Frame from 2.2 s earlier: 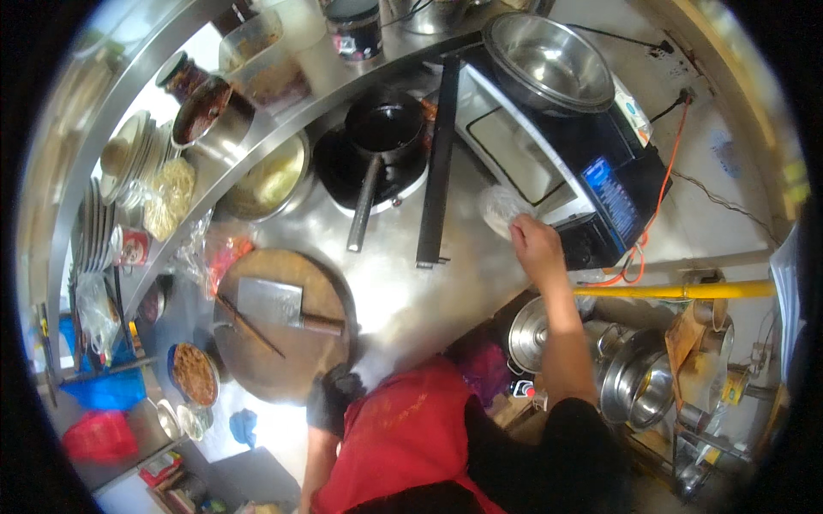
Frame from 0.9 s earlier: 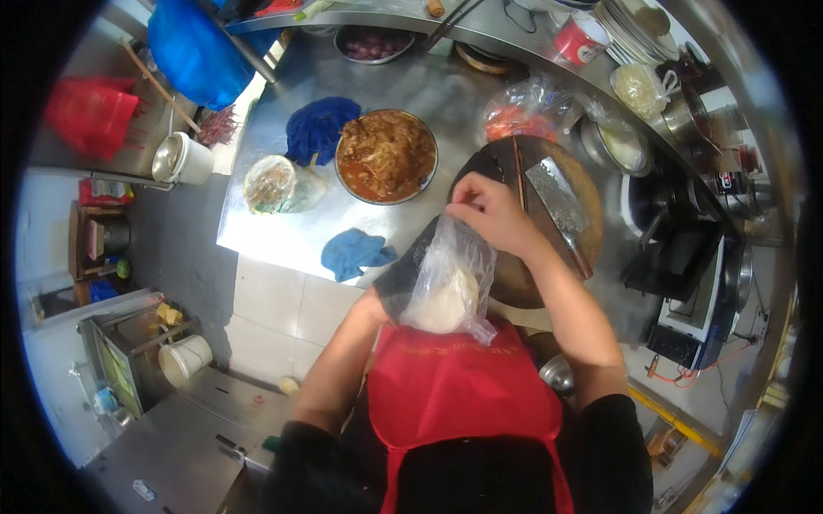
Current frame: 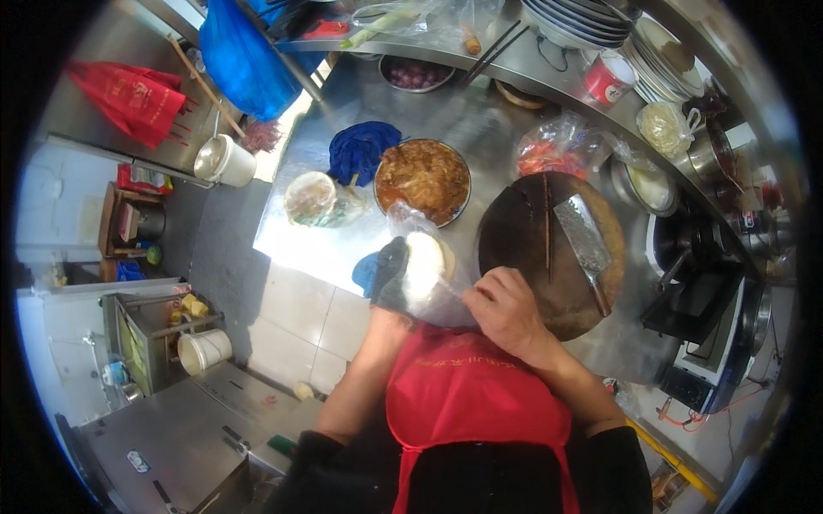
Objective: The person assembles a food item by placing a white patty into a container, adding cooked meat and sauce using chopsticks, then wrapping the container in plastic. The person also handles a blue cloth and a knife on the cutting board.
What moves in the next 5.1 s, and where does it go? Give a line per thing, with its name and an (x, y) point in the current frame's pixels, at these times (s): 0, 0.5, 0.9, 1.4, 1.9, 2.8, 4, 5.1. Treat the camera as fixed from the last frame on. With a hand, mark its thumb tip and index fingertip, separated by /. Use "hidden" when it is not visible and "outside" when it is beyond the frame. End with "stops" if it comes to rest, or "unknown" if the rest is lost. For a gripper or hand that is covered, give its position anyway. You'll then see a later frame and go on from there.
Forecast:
white bun in clear plastic bag: (426, 267) (418, 275) (440, 307) (439, 268) (435, 271) (396, 286) (379, 259) (381, 251)
pair of wooden chopsticks: (548, 227) (548, 227) (548, 227) (548, 227) (548, 227) (534, 196) (505, 182) (497, 176)
left hand: (397, 249)/(407, 241) (412, 262)/(423, 247) (433, 287)/(442, 271) (443, 282)/(428, 233) (417, 270)/(425, 253) (382, 283)/(381, 271) (367, 256)/(353, 247) (368, 250)/(351, 239)
right hand: (475, 304)/(469, 296) (460, 282)/(444, 284) (443, 253)/(440, 255) (447, 286)/(448, 261) (475, 281)/(477, 266) (542, 219)/(539, 213) (513, 171)/(503, 174) (509, 163)/(499, 168)

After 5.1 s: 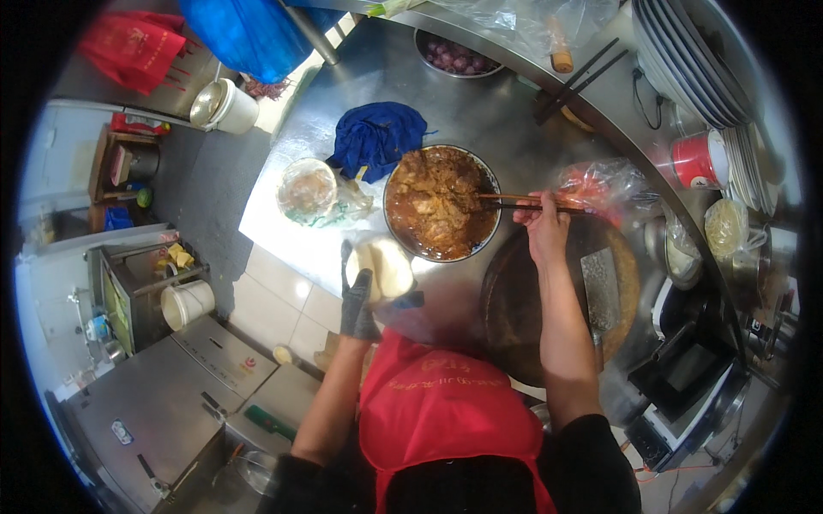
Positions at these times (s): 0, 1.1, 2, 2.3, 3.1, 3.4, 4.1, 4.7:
white bun in clear plastic bag: (382, 269) (388, 254) (400, 244) (395, 247) (398, 240) (403, 239) (402, 251) (384, 273)
pair of wooden chopsticks: (529, 202) (540, 196) (552, 220) (548, 174) (545, 187) (488, 226) (569, 216) (527, 196)
left hand: (368, 271)/(349, 246) (374, 256)/(356, 232) (383, 254)/(371, 228) (375, 254)/(363, 229) (378, 251)/(376, 232) (374, 243)/(381, 218) (370, 237)/(400, 224) (353, 250)/(381, 247)
right hand: (547, 192)/(534, 194) (555, 185)/(542, 186) (553, 203)/(538, 204) (559, 162)/(549, 166) (560, 171)/(549, 177) (491, 211)/(482, 216) (575, 196)/(561, 199) (524, 183)/(516, 187)

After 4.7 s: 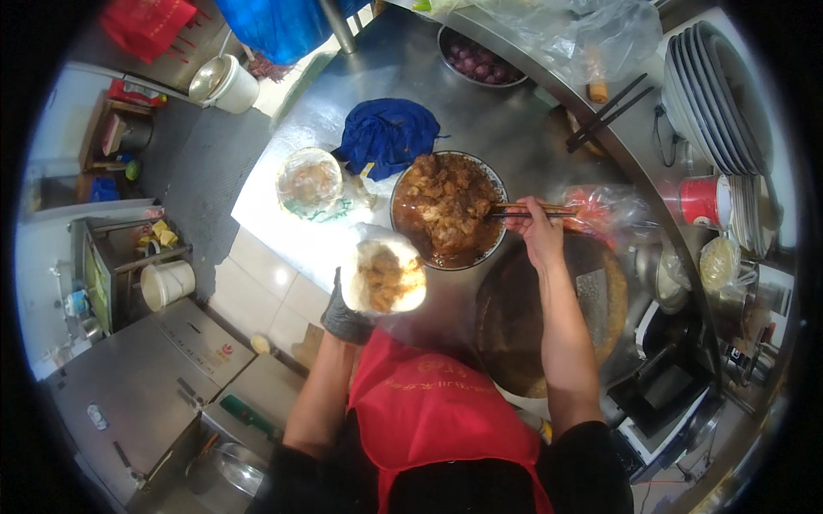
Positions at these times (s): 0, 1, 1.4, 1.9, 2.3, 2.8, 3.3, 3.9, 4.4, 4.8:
white bun in clear plastic bag: (385, 275) (382, 274) (389, 270) (390, 269) (390, 268) (394, 261) (398, 244) (409, 241) (399, 253) (394, 252)
pair of wooden chopsticks: (531, 211) (523, 192) (527, 198) (526, 183) (515, 188) (521, 189) (531, 181) (499, 250) (523, 175) (519, 184)
left hand: (355, 249)/(383, 248) (343, 251)/(377, 243) (334, 252)/(378, 240) (327, 255)/(378, 240) (321, 258)/(373, 241) (331, 251)/(374, 236) (339, 232)/(387, 221) (377, 223)/(411, 213) (368, 251)/(385, 234) (361, 243)/(382, 229)
right hand: (531, 198)/(522, 201) (525, 178)/(514, 184) (532, 184)/(520, 189) (529, 170)/(520, 176) (520, 172)/(508, 178) (528, 173)/(517, 181) (535, 163)/(523, 172) (494, 231)/(487, 233) (534, 160)/(522, 165) (532, 169)/(522, 177)

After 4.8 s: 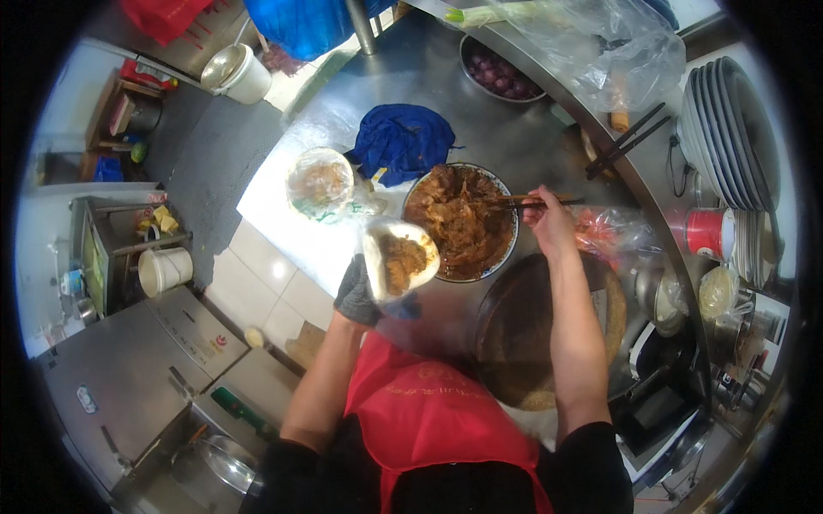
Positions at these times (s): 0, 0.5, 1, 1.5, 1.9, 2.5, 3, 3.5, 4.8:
white bun in clear plastic bag: (401, 260) (410, 251) (424, 251) (425, 252) (415, 252) (418, 281) (473, 300) (523, 325) (509, 333)
pair of wooden chopsticks: (530, 200) (554, 201) (519, 268) (551, 260) (574, 249) (619, 326) (749, 349) stops
left hand: (370, 248)/(390, 235) (374, 241)/(396, 231) (397, 228)/(427, 218) (414, 239)/(435, 221) (381, 237)/(413, 223) (406, 243)/(444, 254) (462, 262)/(498, 266) (518, 293)/(541, 297) (488, 297)/(512, 300)
right hand: (543, 187)/(532, 193) (563, 184)/(551, 192) (524, 255)/(510, 255) (563, 242)/(547, 240) (584, 235)/(571, 237) (659, 329)/(644, 326) (745, 363)/(750, 353) (624, 388)/(648, 355) (547, 358)/(542, 360)

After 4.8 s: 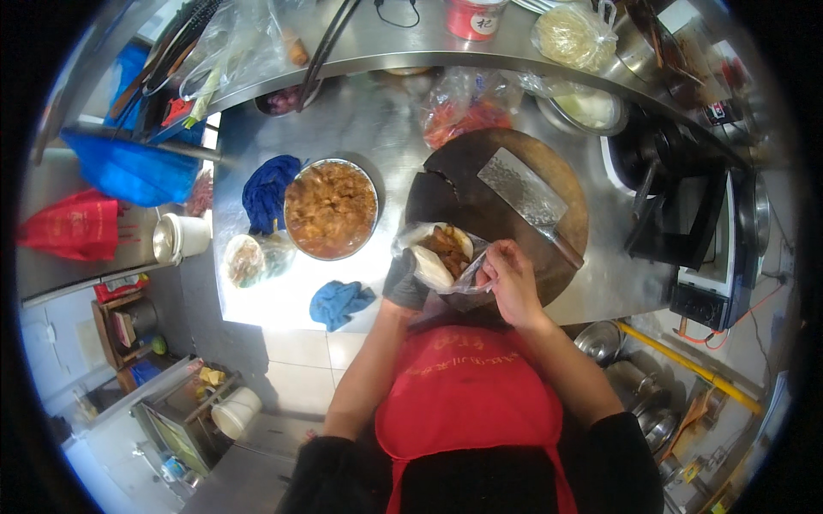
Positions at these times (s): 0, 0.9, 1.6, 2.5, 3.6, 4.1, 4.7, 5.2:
white bun in clear plastic bag: (441, 256) (453, 230) (453, 230) (459, 232) (469, 245) (467, 242) (455, 247) (457, 236)
dark work glove: hidden (383, 239) (365, 49) (338, 21) stops
left hand: (399, 243)/(426, 229) (419, 221)/(414, 211) (365, 259)/(378, 230) (432, 203)/(417, 206) (470, 224)/(465, 218) (463, 232)/(473, 213) (457, 226)/(460, 228) (430, 207)/(425, 214)
right hand: (490, 249)/(488, 255) (488, 205)/(491, 190) outside/(370, 24) (497, 202)/(497, 210) (482, 223)/(481, 216) (472, 227)/(471, 197) (466, 232)/(471, 227) (488, 221)/(488, 229)

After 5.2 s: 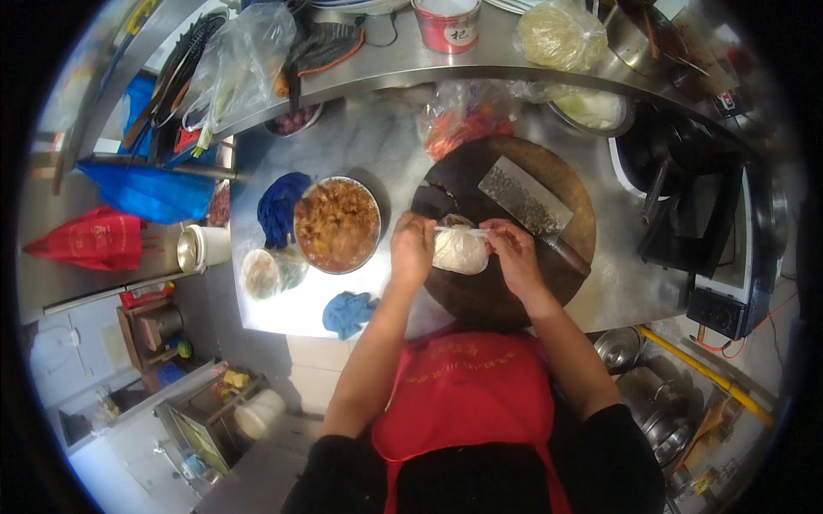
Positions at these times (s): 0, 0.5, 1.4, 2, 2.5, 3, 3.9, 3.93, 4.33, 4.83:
white bun in clear plastic bag: (459, 248) (458, 248) (455, 254) (451, 256) (457, 260) (456, 258) (446, 260) stops
left hand: (431, 220)/(427, 227) (424, 208)/(430, 222) (446, 222)/(448, 216) (455, 225)/(452, 224) (454, 232)/(453, 230) (461, 225)/(455, 222) (453, 226)/(448, 225) (453, 225)/(447, 226) (450, 224)/(447, 224) (445, 223)/(445, 225)
right hand: (490, 232)/(490, 240) (484, 213)/(489, 226) (468, 226)/(464, 228) (467, 224)/(462, 219) (466, 225)/(464, 222) (469, 228)/(469, 217) (457, 231)/(459, 225) (457, 231)/(459, 224) (451, 234)/(455, 227) (457, 240)/(457, 233)

